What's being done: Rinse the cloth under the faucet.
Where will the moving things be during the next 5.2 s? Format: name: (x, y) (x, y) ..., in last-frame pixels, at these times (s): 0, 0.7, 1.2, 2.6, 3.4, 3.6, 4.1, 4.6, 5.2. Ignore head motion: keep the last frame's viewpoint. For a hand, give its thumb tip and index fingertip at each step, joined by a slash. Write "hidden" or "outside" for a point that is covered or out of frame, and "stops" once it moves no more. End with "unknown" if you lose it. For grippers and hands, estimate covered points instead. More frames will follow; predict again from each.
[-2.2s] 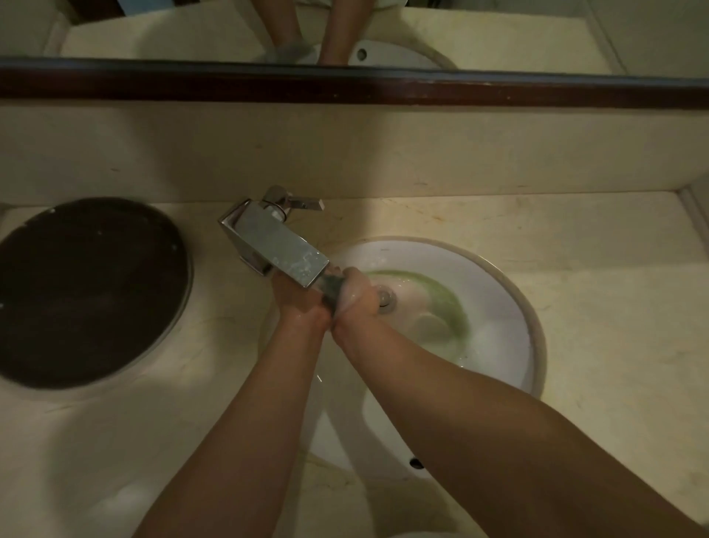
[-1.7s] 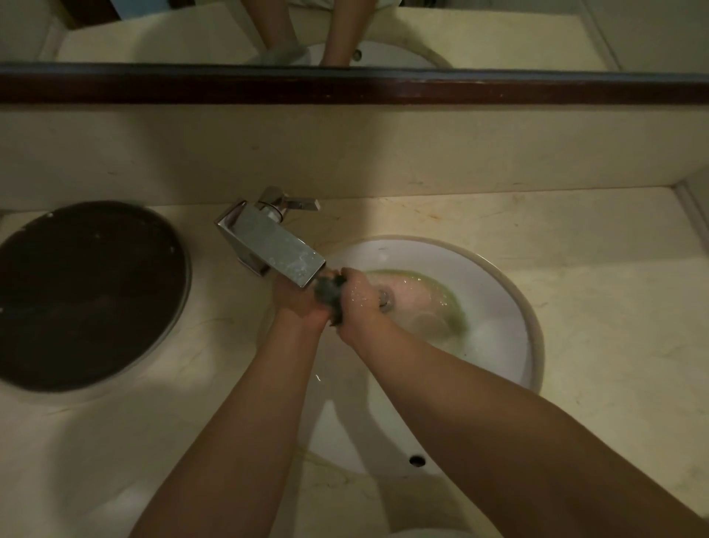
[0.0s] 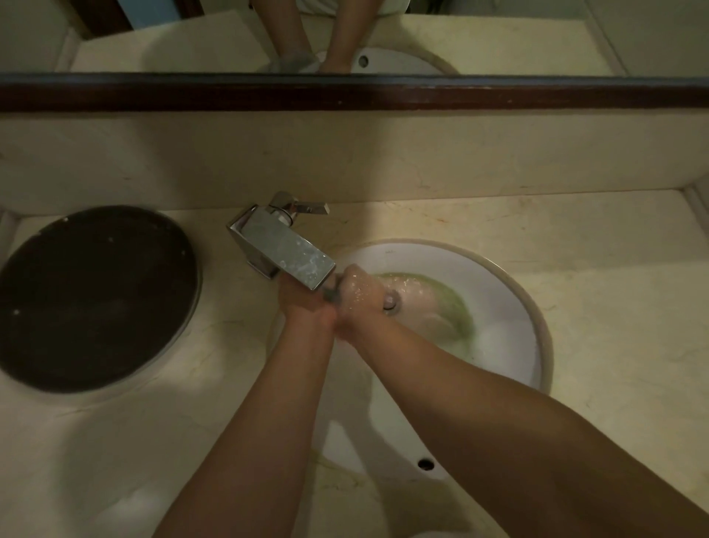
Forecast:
dark green cloth: (333, 294) (342, 303) (346, 300) (349, 291) (343, 301) (355, 321) (444, 358) (443, 331) (479, 298)
left hand: (303, 264)/(308, 265) (324, 286)/(332, 281) (333, 274)/(351, 275) (308, 253)/(330, 261) (317, 258)/(331, 264) (344, 286)/(347, 284) (445, 300)/(443, 315) (422, 279)/(438, 306) (459, 329)/(499, 257)
right hand: (338, 287)/(334, 288) (349, 277)/(351, 288) (355, 245)/(351, 270) (365, 245)/(351, 272) (335, 213)/(314, 223) (385, 260)/(375, 282) (464, 373)/(402, 370) (438, 371)/(464, 370) (476, 345)/(488, 334)

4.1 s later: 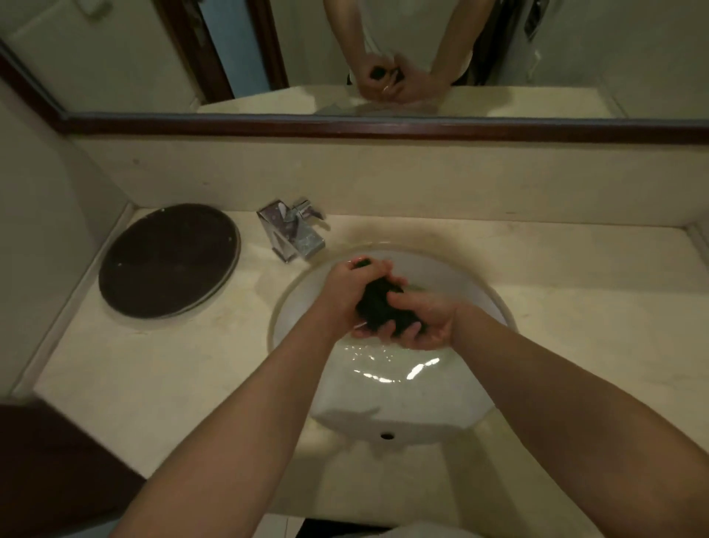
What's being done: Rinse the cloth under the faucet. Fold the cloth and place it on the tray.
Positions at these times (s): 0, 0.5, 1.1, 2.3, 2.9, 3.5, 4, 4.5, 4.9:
dark green cloth: (382, 305) (388, 289) (402, 253) (379, 261) (382, 292) (356, 270) (281, 293) (170, 268) (184, 289)
left hand: (391, 266)/(387, 274) (380, 253)/(383, 267) (387, 276)/(411, 220) (369, 276)/(363, 280) (389, 317)/(381, 308) (308, 274)/(315, 268) (277, 255)/(281, 250) (147, 259)/(145, 234) (163, 227)/(171, 178)
right hand: (382, 302)/(353, 315) (382, 320)/(399, 319) (401, 291)/(409, 282) (388, 262)/(388, 263) (390, 305)/(388, 276) (416, 209)/(409, 253) (272, 175)/(266, 222) (196, 212)/(187, 202) (180, 240)/(164, 201)

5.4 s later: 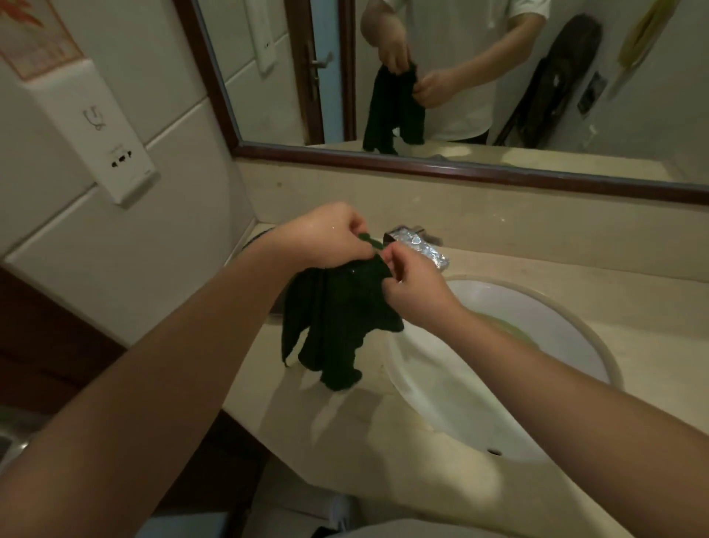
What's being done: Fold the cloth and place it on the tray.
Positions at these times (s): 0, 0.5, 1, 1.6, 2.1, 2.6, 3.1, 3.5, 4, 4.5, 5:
dark green cloth: (338, 311) (316, 267) (296, 231) (315, 382) (308, 365) (310, 369) (312, 368) (294, 372) (303, 358) (313, 344) (284, 308)
left hand: (376, 249)/(370, 250) (338, 171)/(352, 184) (227, 135)/(246, 130) (218, 376)/(243, 377) (246, 328)/(244, 326) (383, 391)/(376, 387) (294, 394)/(298, 393) (268, 382)/(247, 383) (283, 370)/(267, 374) (291, 333)/(277, 326) (266, 308)/(302, 315)
right hand: (392, 281)/(379, 273) (344, 279)/(343, 259) (401, 206)/(393, 198) (400, 383)/(405, 397) (358, 313)/(362, 318) (373, 332)/(379, 330) (344, 317)/(344, 318) (304, 361)/(309, 345) (327, 379)/(332, 376) (327, 347)/(348, 331) (264, 285)/(265, 255)

